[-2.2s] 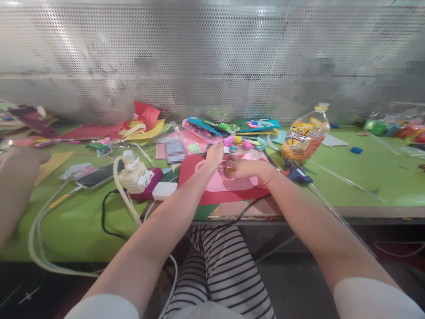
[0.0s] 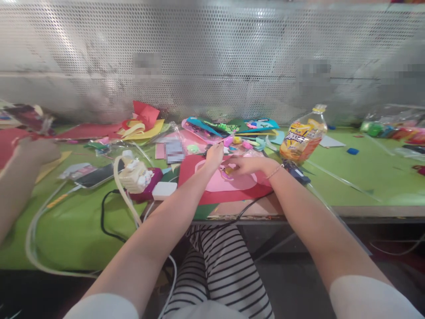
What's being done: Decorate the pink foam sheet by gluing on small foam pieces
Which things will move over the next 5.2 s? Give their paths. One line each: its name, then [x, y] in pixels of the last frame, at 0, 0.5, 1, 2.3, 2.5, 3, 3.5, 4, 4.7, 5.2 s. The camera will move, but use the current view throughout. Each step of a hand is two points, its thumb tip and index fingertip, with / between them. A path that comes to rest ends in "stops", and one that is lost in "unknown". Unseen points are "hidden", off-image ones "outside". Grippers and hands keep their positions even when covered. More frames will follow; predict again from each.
right hand: [230, 178]/[220, 167] [228, 180]/[222, 172] [226, 177]/[224, 172] [225, 179]/[230, 174] [223, 174]/[229, 174] [222, 173]/[226, 171] [224, 174]/[227, 173] [233, 172]/[229, 176] [230, 175]/[228, 177] [234, 174]/[230, 178]

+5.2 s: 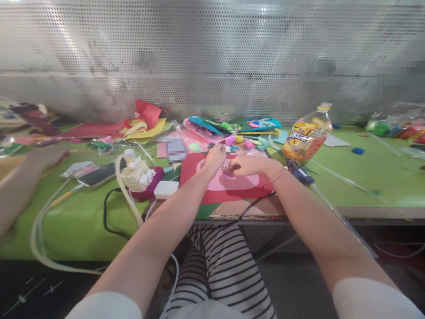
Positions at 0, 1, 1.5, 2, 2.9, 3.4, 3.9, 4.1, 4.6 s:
right hand: [235, 174]/[231, 177] [231, 178]/[231, 171] [232, 179]/[226, 169] [234, 179]/[226, 169] [231, 156]/[233, 155] [233, 152]/[234, 155] [232, 151]/[231, 157] [232, 151]/[230, 156] [233, 149]/[229, 152]

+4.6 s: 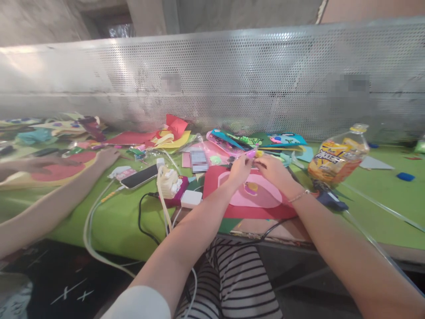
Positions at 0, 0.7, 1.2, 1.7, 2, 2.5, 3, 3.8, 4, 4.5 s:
left hand: [250, 160]/[251, 163] [253, 161]/[255, 167] [251, 162]/[253, 167] [262, 163]/[260, 171] [223, 142]/[232, 148] [160, 191]/[155, 175] [180, 194]/[170, 173] [181, 185]/[170, 174] [180, 186]/[166, 174] [180, 195]/[163, 175]
right hand: [255, 164]/[252, 166] [256, 165]/[250, 165] [258, 164]/[252, 162] [260, 166]/[257, 168] [258, 166]/[256, 169] [260, 168]/[253, 170] [243, 171]/[239, 176] [182, 213]/[190, 196] [181, 212]/[188, 196] [183, 209]/[190, 197]

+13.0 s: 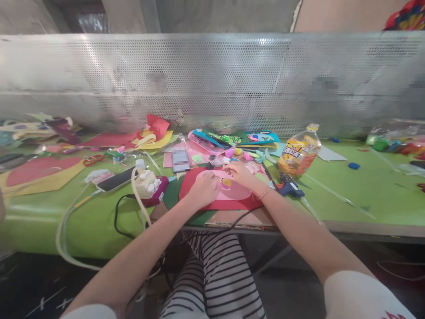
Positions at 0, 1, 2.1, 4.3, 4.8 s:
left hand: [217, 187]/[218, 184] [224, 196]/[221, 187] [224, 195]/[221, 186] [222, 194]/[223, 188] [221, 194]/[220, 184]
right hand: [231, 172]/[222, 173] [228, 184]/[227, 189] [229, 184]/[226, 186] [232, 187]/[227, 193] [230, 186]/[225, 192]

